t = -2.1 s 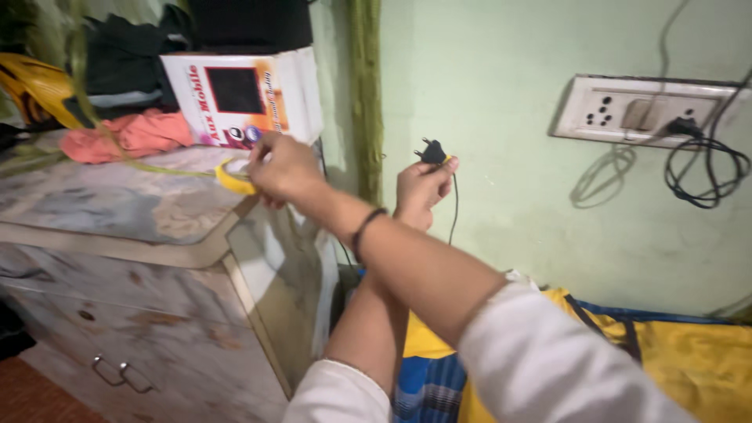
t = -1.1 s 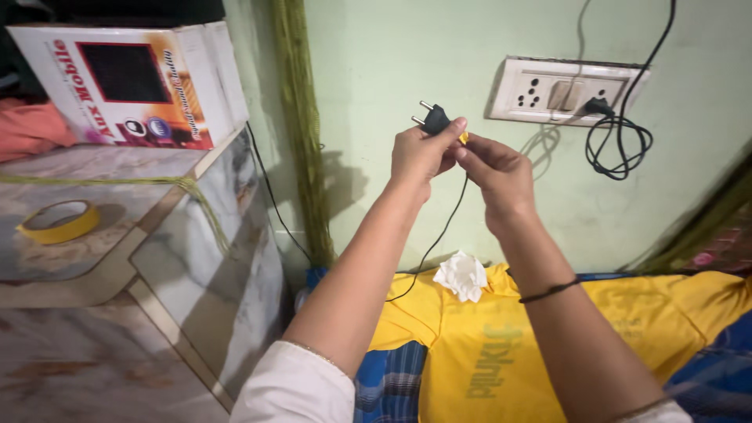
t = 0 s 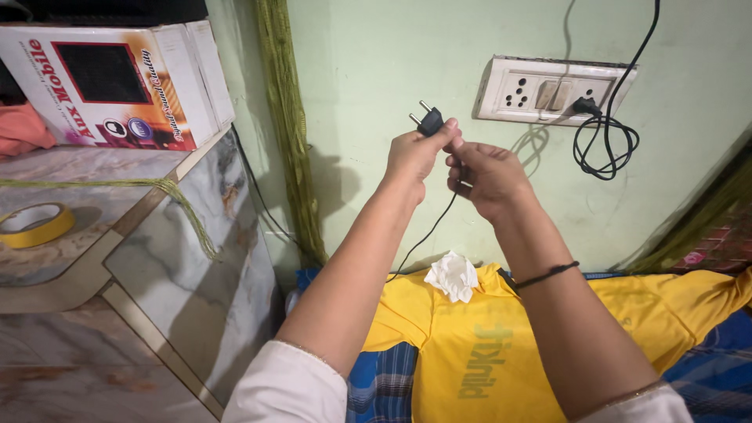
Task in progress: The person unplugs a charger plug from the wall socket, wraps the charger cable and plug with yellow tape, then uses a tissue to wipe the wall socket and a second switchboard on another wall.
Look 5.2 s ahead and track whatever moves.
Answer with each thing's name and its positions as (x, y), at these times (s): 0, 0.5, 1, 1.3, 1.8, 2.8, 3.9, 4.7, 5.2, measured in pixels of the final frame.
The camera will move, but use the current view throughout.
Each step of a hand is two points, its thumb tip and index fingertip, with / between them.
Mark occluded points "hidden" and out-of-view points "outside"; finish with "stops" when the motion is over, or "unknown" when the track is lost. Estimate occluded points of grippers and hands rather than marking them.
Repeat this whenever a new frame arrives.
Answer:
black two-pin plug with yellow-taped cable: (431, 122) (433, 129) (457, 141) (479, 151) (472, 182) (397, 154) (381, 127) (406, 125) (401, 132)
crumpled white tissue: (452, 276) (452, 276) (452, 276) (452, 276) (452, 276) (452, 270) (716, 54) (606, 63) (618, 140)
left hand: (453, 124)/(449, 145) (457, 128)/(457, 143) (460, 124)/(459, 134) (469, 121)/(477, 128) (470, 156)/(469, 157) (407, 157)/(418, 160) (390, 130)/(403, 133) (416, 127)/(428, 131) (410, 132)/(422, 138)
right hand: (457, 138)/(453, 149) (453, 150)/(455, 152) (468, 165)/(462, 162) (489, 171)/(479, 169) (479, 205)/(474, 207) (462, 269)/(454, 263) (721, 116)/(716, 95) (596, 118)/(586, 104) (592, 171)/(595, 168)

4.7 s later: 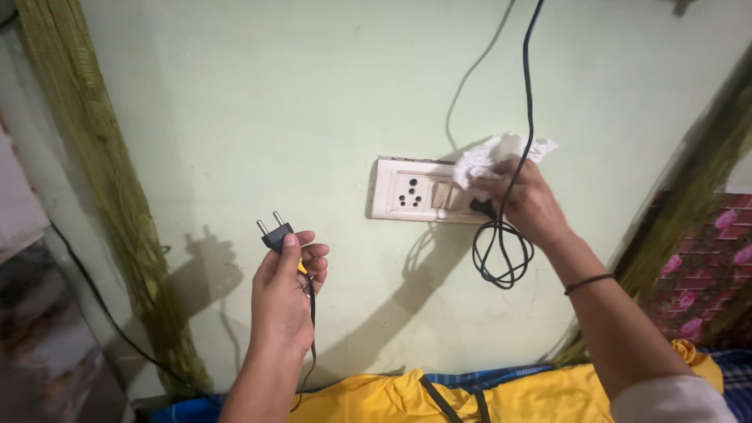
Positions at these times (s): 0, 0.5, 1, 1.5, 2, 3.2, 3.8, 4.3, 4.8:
black two-pin plug with yellow-taped cable: (278, 237) (266, 245) (259, 261) (203, 284) (188, 292) (318, 266) (314, 255) (321, 249) (345, 226)
crumpled white tissue: (496, 161) (532, 238) (482, 250) (358, 182) (390, 202) outside stops
left hand: (291, 239)/(310, 240) (287, 244)/(307, 246) (289, 254)/(309, 257) (251, 276)/(272, 276) (255, 275)/(277, 275) (359, 242)/(346, 244) (252, 277)/(259, 271) (254, 279)/(261, 275) (224, 279)/(239, 264)
right hand: (502, 196)/(489, 184) (512, 250)/(514, 246) (476, 275)/(474, 259) (377, 220)/(371, 190) (422, 218)/(419, 209) (393, 244)/(404, 239) (387, 226)/(398, 224) (389, 223)/(398, 220) (415, 242)/(437, 202)

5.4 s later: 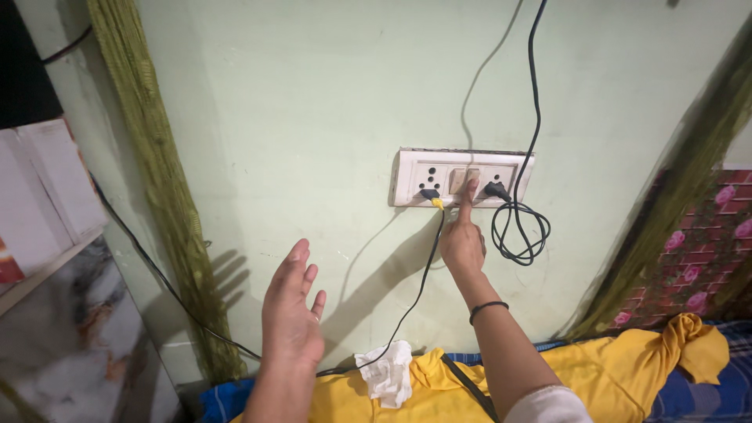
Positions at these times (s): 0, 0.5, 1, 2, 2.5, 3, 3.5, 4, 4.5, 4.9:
crumpled white tissue: (387, 372) (387, 372) (414, 413) hidden hidden hidden hidden hidden hidden hidden
left hand: (296, 258)/(304, 245) (272, 281)/(279, 266) (364, 389)/(363, 371) unknown
right hand: (454, 225)/(477, 180) (453, 345)/(459, 322) (439, 419)/(434, 401) unknown

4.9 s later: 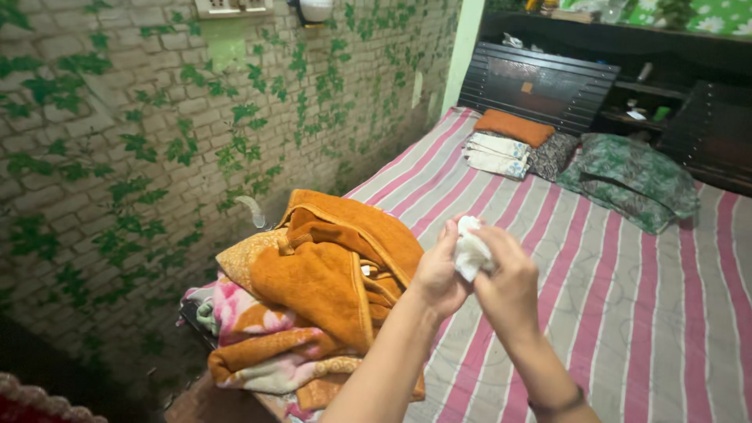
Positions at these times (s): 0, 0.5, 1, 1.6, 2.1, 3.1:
crumpled white tissue: (472, 249) (441, 230) (494, 223) (479, 242) (427, 165) outside
small white plug adapter: (488, 258) (465, 247) (443, 236) (452, 238) (309, 105) outside
left hand: (447, 222)/(474, 216) (411, 210)/(441, 203) (431, 229)/(424, 214) (456, 237)/(454, 214) (294, 101)/(298, 100) outside
right hand: (483, 264)/(485, 234) (456, 235)/(454, 215) (487, 227)/(489, 203) (492, 252)/(476, 228) (443, 149)/(425, 148) outside

